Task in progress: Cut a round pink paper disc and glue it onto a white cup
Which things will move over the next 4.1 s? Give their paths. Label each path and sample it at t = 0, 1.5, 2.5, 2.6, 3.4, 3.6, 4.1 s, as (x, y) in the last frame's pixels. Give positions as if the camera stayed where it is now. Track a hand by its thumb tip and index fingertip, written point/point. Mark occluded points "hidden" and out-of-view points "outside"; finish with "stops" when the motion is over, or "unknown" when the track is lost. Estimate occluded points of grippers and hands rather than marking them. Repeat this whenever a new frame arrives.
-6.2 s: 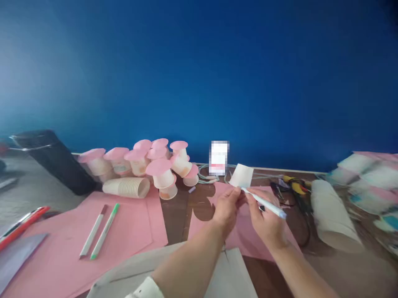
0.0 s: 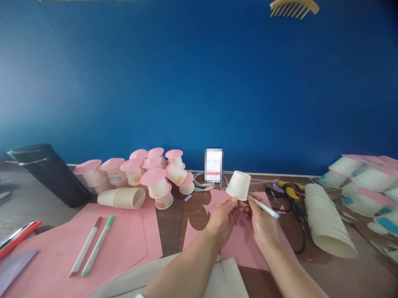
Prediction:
white paper cup: (239, 185) (231, 179) stops
white marker with light blue end: hidden (255, 211) (267, 197) (253, 200) stops
left hand: (237, 197)/(241, 199) (228, 191)/(229, 192) (227, 190)/(229, 190) (226, 190)/(230, 189) (228, 190)/(233, 189) stops

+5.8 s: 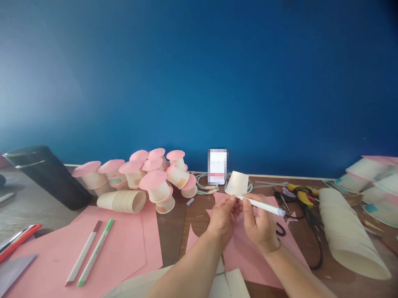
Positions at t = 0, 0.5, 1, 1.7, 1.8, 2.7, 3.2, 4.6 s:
white marker with light blue end: (261, 205) (262, 205) (263, 205) (264, 205) (262, 205) (265, 205) (267, 205) (271, 200)
left hand: (235, 196)/(240, 197) (235, 195)/(240, 197) (234, 195)/(239, 197) (235, 195)/(238, 197) (235, 195)/(237, 197) (232, 195)/(235, 197) (230, 194)/(233, 197) (230, 196)/(232, 196)
right hand: (245, 201)/(244, 197) (246, 201)/(244, 197) (247, 201)/(245, 197) (247, 201)/(245, 197) (247, 201)/(245, 197) (248, 200)/(246, 198) (249, 200)/(246, 197) (250, 189)/(248, 195)

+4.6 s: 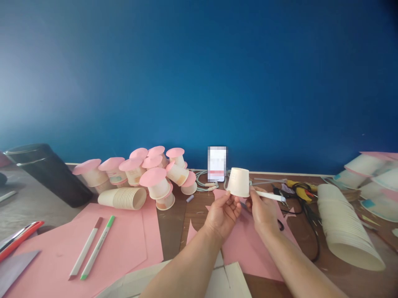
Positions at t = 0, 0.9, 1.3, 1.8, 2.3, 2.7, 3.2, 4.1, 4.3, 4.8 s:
white marker with light blue end: (269, 195) (279, 195) (262, 203) (259, 201) (260, 200) (261, 199) stops
right hand: (249, 186)/(247, 192) (261, 187)/(258, 182) (245, 196)/(243, 191) (244, 196)/(242, 191) (244, 196)/(242, 192) (245, 195)/(243, 191) stops

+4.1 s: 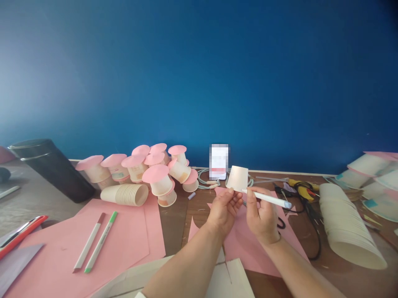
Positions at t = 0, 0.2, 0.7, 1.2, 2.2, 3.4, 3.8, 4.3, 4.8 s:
white marker with light blue end: (267, 198) (266, 197) (266, 197) (274, 193) (266, 195) (261, 199) (262, 198) (267, 198) (262, 198)
right hand: (250, 193)/(247, 190) (250, 193)/(247, 190) (250, 192)/(247, 190) (258, 182)/(257, 184) (250, 187)/(249, 187) (245, 192)/(245, 190) stops

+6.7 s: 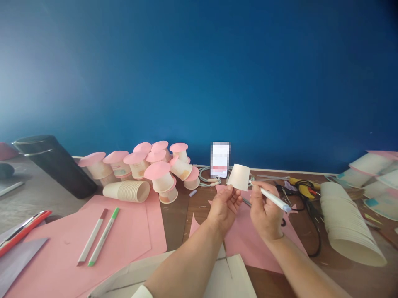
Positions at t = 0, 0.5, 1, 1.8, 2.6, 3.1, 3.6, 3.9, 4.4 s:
white marker with light blue end: (272, 198) (269, 187) (272, 193) (264, 196) (262, 194) (262, 195) (264, 193) (263, 193) (274, 188)
left hand: (232, 186)/(233, 187) (234, 187)/(235, 187) (242, 189)/(246, 191) (234, 186)/(236, 187) (236, 186)/(237, 188) (235, 186)/(236, 188) (233, 186)/(234, 189) (232, 185)/(234, 188) (226, 185)/(228, 186)
right hand: (255, 188)/(253, 184) (252, 181)/(250, 185) (249, 184)/(251, 188) (249, 190)/(248, 187) (250, 191)/(248, 188) (250, 190)/(248, 188) (252, 191)/(249, 189) (251, 191)/(247, 190) (261, 182)/(258, 179)

